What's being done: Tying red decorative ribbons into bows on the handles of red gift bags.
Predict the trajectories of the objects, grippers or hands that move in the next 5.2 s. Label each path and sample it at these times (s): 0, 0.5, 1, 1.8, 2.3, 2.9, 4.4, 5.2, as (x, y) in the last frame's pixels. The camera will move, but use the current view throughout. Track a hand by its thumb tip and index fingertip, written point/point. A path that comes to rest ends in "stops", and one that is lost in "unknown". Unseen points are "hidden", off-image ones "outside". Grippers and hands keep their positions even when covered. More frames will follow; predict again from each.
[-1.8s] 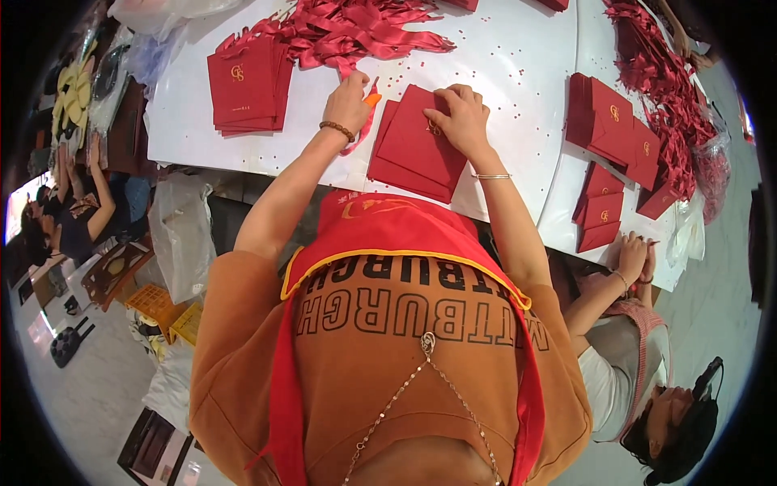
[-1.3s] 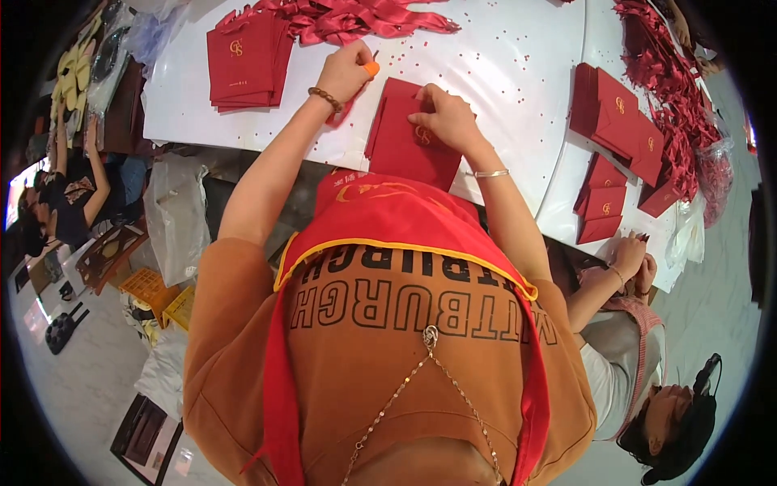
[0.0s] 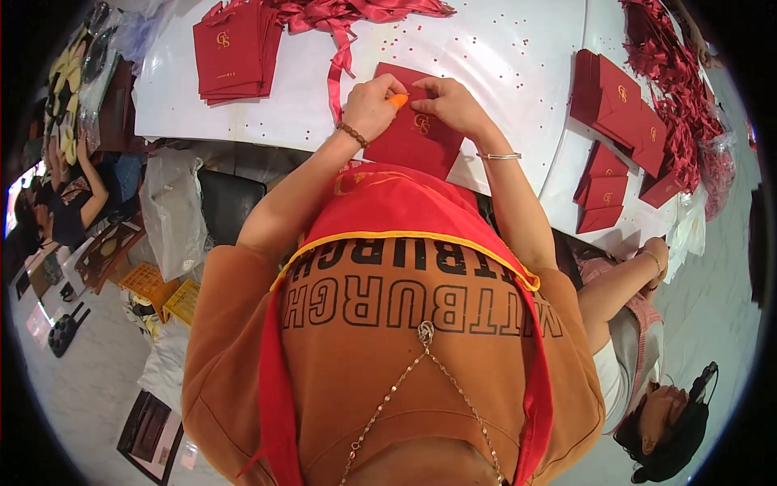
orange threading tool: (398, 100) (401, 102) (392, 90) (343, 49) (349, 51) (324, 32) (416, 106) (411, 101)
red satin ribbon: (336, 83) (337, 86) (372, 124) (362, 105) (363, 101) (353, 83) (358, 104) (355, 108)
left hand: (400, 95)/(399, 93) (402, 98)/(402, 79) (397, 94)/(391, 91) (344, 47)/(332, 49) (356, 47)/(359, 30) (331, 29)/(334, 14) (419, 102)/(419, 97) (416, 98)/(417, 92)
right hand: (413, 106)/(413, 88) (412, 110)/(408, 90) (415, 115)/(418, 103) (410, 104)/(415, 92) (402, 98)/(406, 84) (433, 105)/(440, 95) (430, 111)/(434, 97) (433, 108)/(428, 97)

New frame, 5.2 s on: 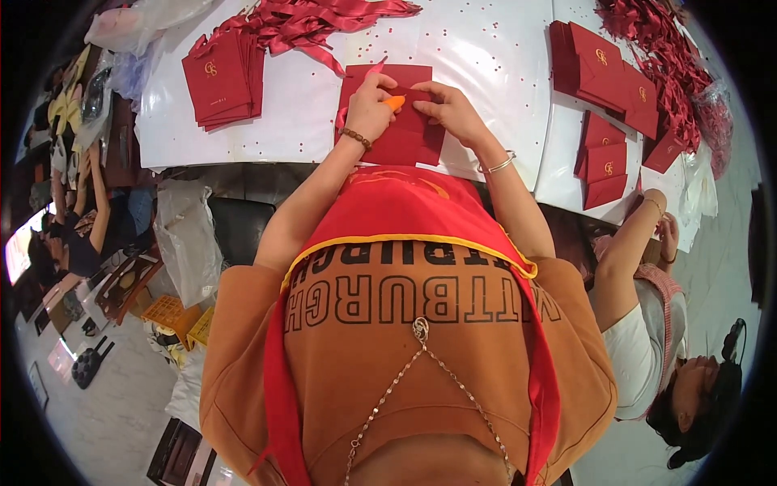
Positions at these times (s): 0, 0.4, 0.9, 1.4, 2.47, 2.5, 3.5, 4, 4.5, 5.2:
orange threading tool: (395, 102) (395, 106) (395, 101) (393, 103) (362, 57) (369, 60) (353, 70) (345, 76) (322, 101) (381, 101)
red gift bag with gold logo: (402, 128) (396, 133) (392, 130) (396, 129) (384, 132) (385, 132) (385, 109) (410, 116) (405, 121) (412, 126)
red satin ribbon: (342, 117) (342, 123) (367, 70) hidden (356, 128) (357, 128) (409, 59) (376, 66) stops
red satin ribbon: hidden hidden hidden hidden hidden hidden hidden (317, 52) (298, 64) (312, 79)
left hand: (398, 99)/(399, 92) (396, 102)/(397, 90) (399, 98)/(400, 91) (399, 99)/(394, 89) (368, 55)/(365, 63) (373, 60)/(370, 66) (370, 57)/(399, 51) (351, 72)/(351, 49) (327, 105)/(330, 100) (385, 98)/(384, 92)
right hand: (416, 105)/(411, 95) (411, 109)/(408, 99) (414, 104)/(412, 91) (412, 105)/(409, 93) (417, 113)/(415, 98) (417, 114)/(415, 98) (430, 100)/(436, 83) (475, 76)/(470, 74) (401, 96)/(397, 81) (402, 101)/(404, 84)

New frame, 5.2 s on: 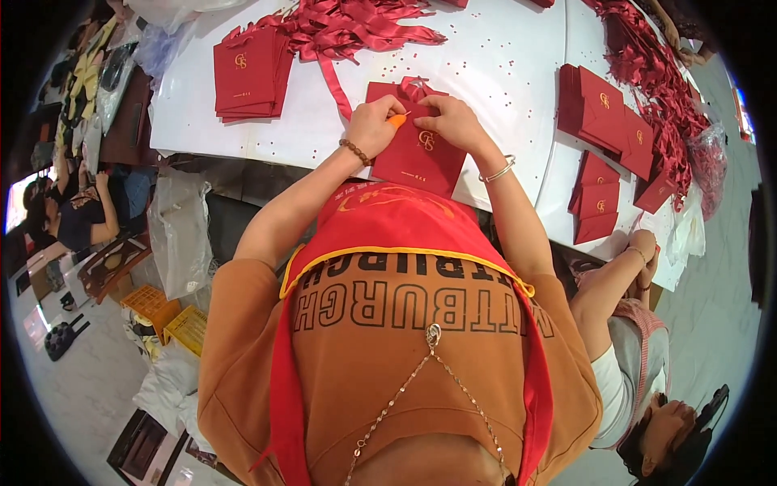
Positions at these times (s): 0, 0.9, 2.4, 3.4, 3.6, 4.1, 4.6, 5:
orange threading tool: (397, 120) (414, 126) (336, 64) (398, 105) (394, 104) (424, 134) (426, 135) (431, 138)
red satin ribbon: (336, 89) (337, 81) (370, 113) (399, 88) (407, 95) stops
left hand: (401, 118)/(401, 112) (408, 113)/(407, 110) (343, 61)/(335, 63) (402, 102)/(406, 99) (401, 103)/(404, 92) (428, 129)/(428, 129) (429, 128)/(429, 122) (433, 134)/(435, 120)
right hand: (417, 122)/(420, 107) (414, 121)/(410, 107) (420, 122)/(426, 111) (439, 139)/(443, 123) (438, 138)/(442, 124) (439, 136)/(440, 122) (439, 137)/(441, 121) (442, 141)/(447, 128)

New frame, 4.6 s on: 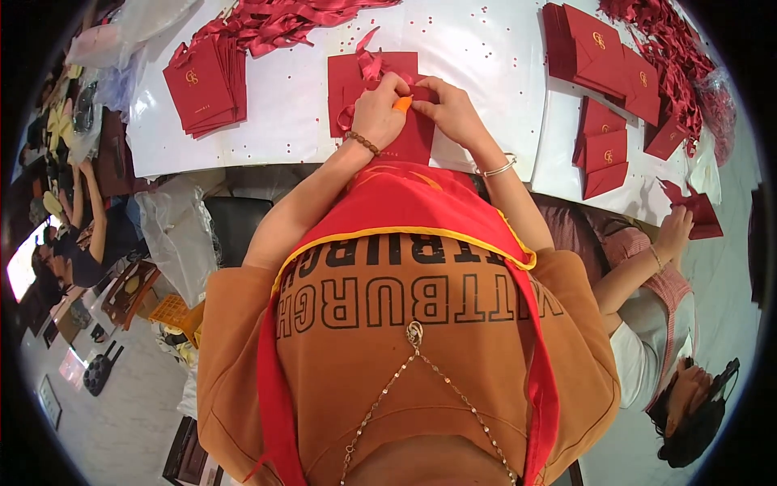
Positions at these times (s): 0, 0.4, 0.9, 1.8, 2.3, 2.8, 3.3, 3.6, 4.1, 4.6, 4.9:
orange threading tool: (402, 103) (407, 107) (403, 110) (397, 83) (367, 73) (396, 74) (353, 20) (347, 78) (162, 80) (175, 72) outside
red gift bag with gold logo: (404, 131) (411, 133) (406, 133) (381, 144) (371, 145) (368, 152) (353, 152) (346, 131) (163, 110) (186, 88) (153, 115)
red satin ribbon: (367, 67) (371, 67) (364, 68) (367, 132) (372, 132) (366, 128) (364, 56) (383, 63) (175, 53) (182, 53) (173, 54)
left hand: (403, 96)/(403, 89) (408, 102)/(409, 87) (405, 103)/(403, 93) (400, 82)/(396, 86) (366, 67)/(369, 54) (402, 73)/(391, 74) (357, 14)/(358, 22) (348, 67)/(333, 54) (171, 70)/(158, 60) (173, 65)/(172, 65) outside
right hand: (416, 104)/(416, 86) (421, 108)/(424, 92) (417, 110)/(417, 98) (407, 110)/(408, 96) (411, 113)/(412, 99) (406, 107)/(409, 88) (393, 115)/(393, 76) (394, 87)/(405, 62) (343, 66)/(343, 60) (402, 79)/(401, 74) (398, 86)/(398, 79)

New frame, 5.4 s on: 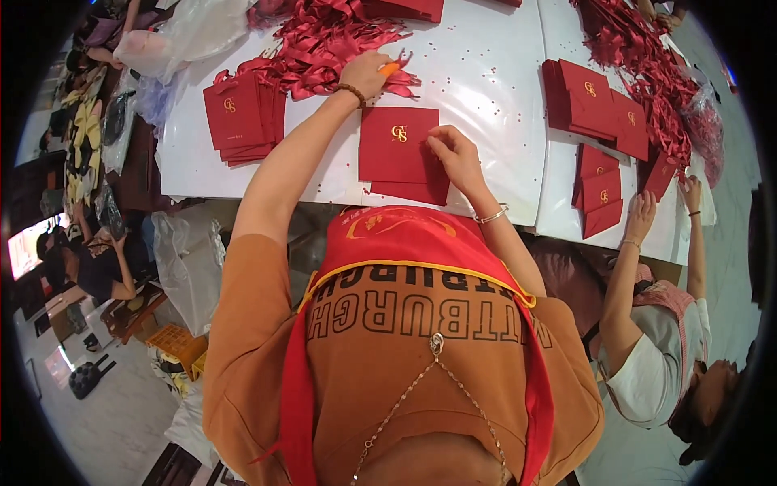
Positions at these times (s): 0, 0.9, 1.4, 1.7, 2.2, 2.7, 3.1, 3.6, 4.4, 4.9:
orange threading tool: (390, 69) (249, 62) (367, 136) (372, 137) (384, 146) (385, 143) (387, 141) (387, 144) (381, 136) (381, 102)
red gift bag with gold logo: (398, 146) (394, 145) (401, 168) (402, 168) (407, 167) (406, 169) (406, 169) (406, 172) (397, 180) (396, 175)
red satin ribbon: (401, 63) (265, 85) (293, 185) (302, 185) (307, 184) (309, 185) (308, 178) (310, 184) (363, 158) (366, 165)
left hand: (397, 67)/(392, 63) (248, 52)/(262, 36) (369, 129)/(371, 127) (374, 134)/(377, 131) (385, 143)/(386, 139) (384, 138)/(384, 135) (385, 139)/(385, 137) (384, 145)/(388, 129) (380, 134)/(371, 132) (393, 110)/(390, 118)
right hand: (432, 141)/(431, 135) (392, 135)/(396, 116) (388, 145)/(391, 124) (395, 145)/(392, 126) (400, 145)/(399, 130) (400, 146)/(395, 129) (398, 145)/(394, 129) (400, 146)/(393, 131) (395, 155)/(400, 147) (394, 158)/(394, 151)

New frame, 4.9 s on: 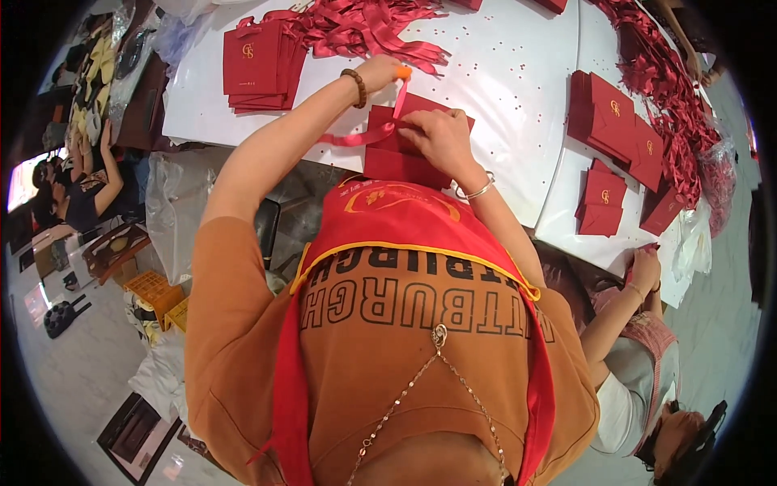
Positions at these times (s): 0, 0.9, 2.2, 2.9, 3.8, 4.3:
orange threading tool: (402, 73) (283, 132) (407, 113) (425, 131) stops
red gift bag with gold logo: (403, 148) (418, 141) (413, 151) (422, 155) stops
red satin ribbon: (374, 134) (382, 115) (412, 92) (372, 117) stops
left hand: (413, 83)/(408, 91) (297, 129)/(305, 119) (410, 108)/(404, 105) (429, 129)/(428, 126) stops
right hand: (405, 130)/(406, 123) (425, 115)/(434, 105) (412, 122)/(418, 107) (439, 133)/(447, 120) stops

